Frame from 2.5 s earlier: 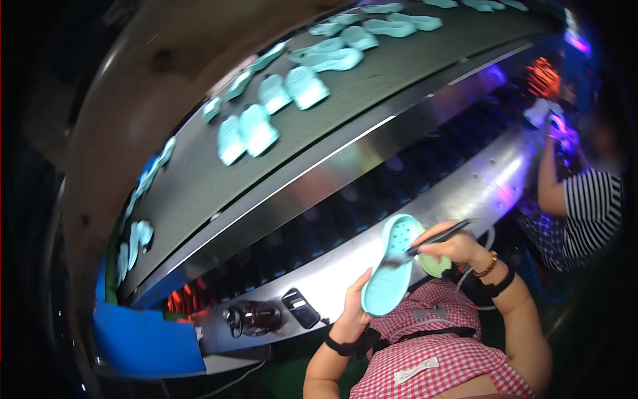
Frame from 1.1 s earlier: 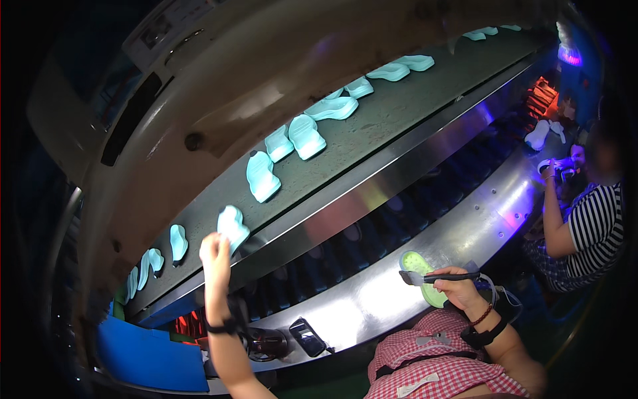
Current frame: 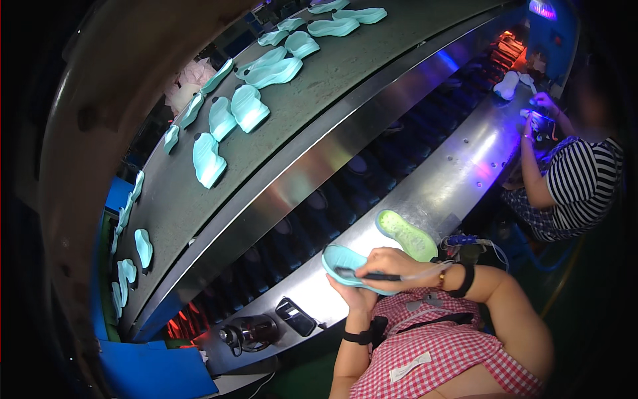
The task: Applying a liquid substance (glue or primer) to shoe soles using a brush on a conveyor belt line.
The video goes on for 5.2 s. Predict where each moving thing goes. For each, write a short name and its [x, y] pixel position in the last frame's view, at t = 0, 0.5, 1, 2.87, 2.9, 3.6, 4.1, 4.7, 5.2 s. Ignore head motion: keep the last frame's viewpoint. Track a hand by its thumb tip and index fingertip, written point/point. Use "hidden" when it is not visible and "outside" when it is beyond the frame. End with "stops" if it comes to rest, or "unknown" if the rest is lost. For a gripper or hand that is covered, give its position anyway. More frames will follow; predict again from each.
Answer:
black glue brush with tube: [371, 275] [399, 273] [405, 265] [441, 262] [441, 265] [417, 254] [433, 288] [439, 252] [432, 260]
light blue shoe sole: [354, 270] [366, 270] [372, 268] [397, 274] [395, 275] [374, 275] [359, 273] [356, 268] [357, 243]
left hand: [326, 275]/[347, 253] [326, 271]/[350, 246] [326, 273]/[351, 244] [369, 279]/[385, 270] [366, 280]/[384, 270] [324, 278]/[358, 247] [311, 294]/[340, 250] [301, 293]/[328, 243] [341, 268]/[354, 237]
right hand: [370, 285]/[362, 277] [389, 285]/[378, 280] [399, 282]/[387, 275] [440, 283]/[425, 284] [439, 279]/[424, 280] [410, 266]/[401, 257] [425, 301]/[413, 295] [431, 276]/[418, 273] [425, 275]/[412, 271]

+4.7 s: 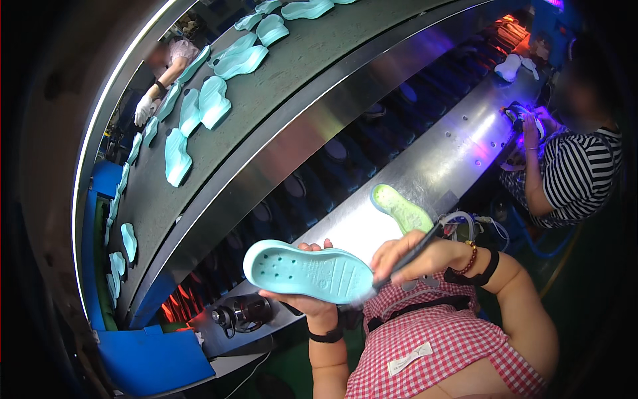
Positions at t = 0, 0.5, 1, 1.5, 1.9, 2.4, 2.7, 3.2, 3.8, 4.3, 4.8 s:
black glue brush with tube: [404, 259] [395, 268] [414, 289] [427, 269] [418, 243] [413, 222] [401, 217] [419, 193] [439, 189] [444, 187] [448, 187]
light blue shoe sole: [310, 272] [314, 246] [327, 231] [389, 256] [375, 242] [297, 258] [140, 211] [145, 216] stops
left hand: [258, 293]/[282, 245] [299, 268]/[314, 238] [306, 244]/[333, 222] [365, 251]/[378, 250] [352, 247]/[373, 240] [273, 288]/[295, 262] [134, 248]/[148, 226] [215, 98]/[200, 86] [277, 52]/[263, 36] [282, 44]/[285, 32] outside
right hand: [392, 285]/[378, 280] [386, 283]/[372, 278] [411, 302]/[397, 298] [433, 273]/[417, 279] [419, 254]/[403, 252] [420, 226]/[406, 224] [404, 216]/[392, 215] [421, 192]/[411, 189] [445, 189]/[438, 186] [451, 187]/[441, 185] [456, 186]/[447, 185]

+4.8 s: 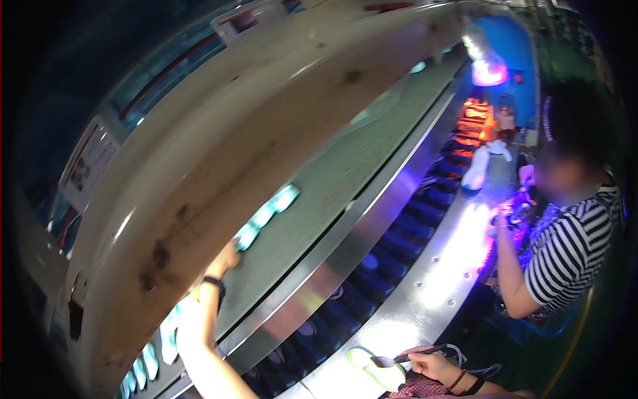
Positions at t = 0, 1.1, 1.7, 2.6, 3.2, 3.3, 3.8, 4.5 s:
black glue brush with tube: [404, 358] [400, 364] [395, 366] [395, 365] [358, 383] [349, 389] outside outside
light blue shoe sole: hidden hidden hidden [205, 362] outside outside outside outside
left hand: [271, 179]/[274, 162] [222, 293]/[217, 272] [182, 308]/[174, 302] [188, 375]/[189, 366] outside outside/[305, 398] outside/[312, 392] outside/[299, 397]
right hand: [411, 357]/[403, 356] [404, 363]/[397, 363] [398, 363]/[392, 363] [396, 369]/[392, 363] [358, 385]/[353, 380] [348, 391]/[344, 386] outside outside

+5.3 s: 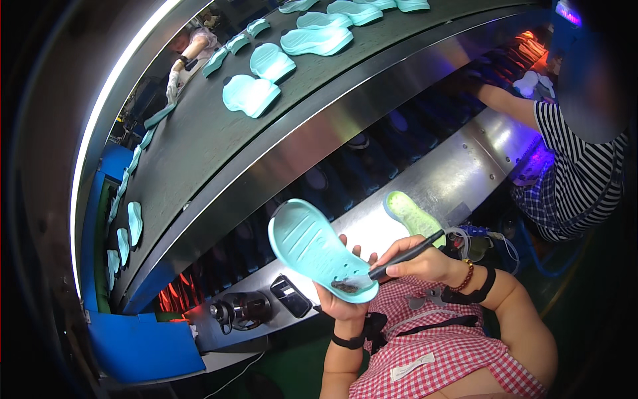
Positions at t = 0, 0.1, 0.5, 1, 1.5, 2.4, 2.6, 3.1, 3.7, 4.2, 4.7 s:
black glue brush with tube: [391, 263] [401, 276] [412, 274] [422, 263] [430, 259] [402, 243] [417, 285] [419, 263] [416, 254] [423, 255] [448, 260]
light blue shoe sole: [319, 249] [324, 249] [378, 251] [374, 274] [360, 266] [358, 260] [341, 266] [334, 266] [335, 249] [340, 234] [403, 250]
left hand: [305, 280]/[327, 243] [306, 277]/[327, 243] [342, 259]/[363, 251] [339, 276]/[362, 270] [319, 283]/[345, 269] [312, 263]/[350, 235] [296, 277]/[324, 244] [286, 285]/[318, 238] [309, 279]/[329, 237] [323, 265]/[341, 231] [382, 249]/[397, 242]
right hand: [390, 270]/[379, 264] [393, 290]/[380, 283] [403, 291]/[387, 288] [420, 274]/[403, 272] [421, 274]/[406, 270] [393, 257]/[384, 249] [409, 287]/[399, 282] [415, 278]/[401, 271] [413, 266]/[403, 263] [418, 275]/[406, 269] [446, 274]/[432, 279]

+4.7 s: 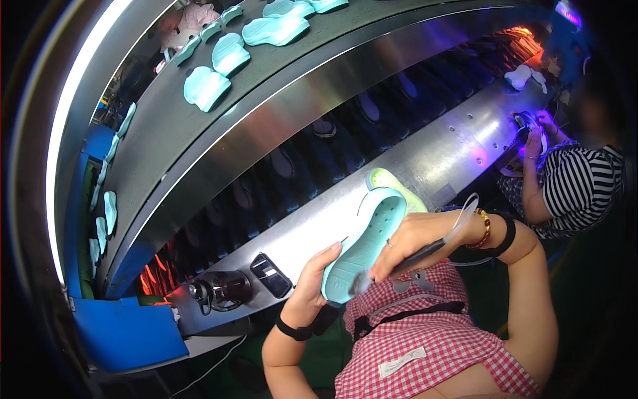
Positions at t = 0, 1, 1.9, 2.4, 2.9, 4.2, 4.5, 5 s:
black glue brush with tube: [407, 263] [395, 218] [405, 208] [417, 194] [385, 210] [402, 243] [406, 244] [414, 235]
light blue shoe sole: [364, 245] [360, 238] [121, 182] stops
light blue shoe sole: [206, 88] [206, 88] [206, 88] [206, 158] [349, 239] [326, 247] [320, 247] [341, 216]
left hand: [339, 244]/[359, 237] [340, 249]/[362, 237] [202, 113]/[182, 107] [193, 206]/[194, 189] [304, 244]/[336, 216] [280, 269]/[308, 225] [270, 274]/[296, 220] [317, 246]/[342, 218]
right hand: [404, 278]/[388, 281] [392, 226]/[381, 221] [408, 210]/[397, 204] [416, 198]/[410, 190] [379, 217]/[371, 210] [397, 259]/[383, 252] [400, 261]/[387, 253] [404, 253]/[390, 246]

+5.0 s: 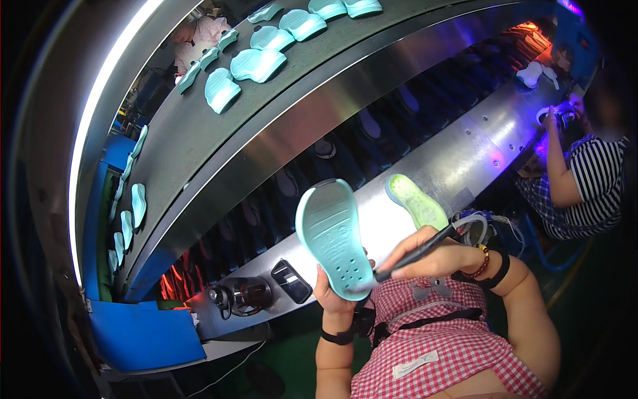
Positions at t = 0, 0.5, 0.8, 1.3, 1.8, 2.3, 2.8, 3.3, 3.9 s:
black glue brush with tube: [407, 259] [426, 266] [424, 244] [403, 235] [397, 249] [415, 228] [402, 236] [414, 228] [441, 220]
light blue shoe sole: [334, 239] [381, 250] [371, 260] [353, 258] [352, 246] [335, 240] [338, 213] [339, 199] [398, 214]
left hand: [312, 267]/[338, 240] [354, 254]/[374, 249] [338, 265]/[362, 255] [305, 253]/[345, 223] [305, 254]/[342, 216] [285, 259]/[309, 216] [316, 246]/[333, 210] [328, 234]/[321, 200] [375, 218]/[385, 207]
right hand: [395, 278]/[381, 270] [422, 282]/[406, 283] [422, 267]/[407, 263] [396, 249]/[388, 238] [395, 264]/[385, 254] [410, 241]/[398, 232] [398, 244]/[388, 238] [409, 245]/[395, 238] [438, 238]/[422, 237]

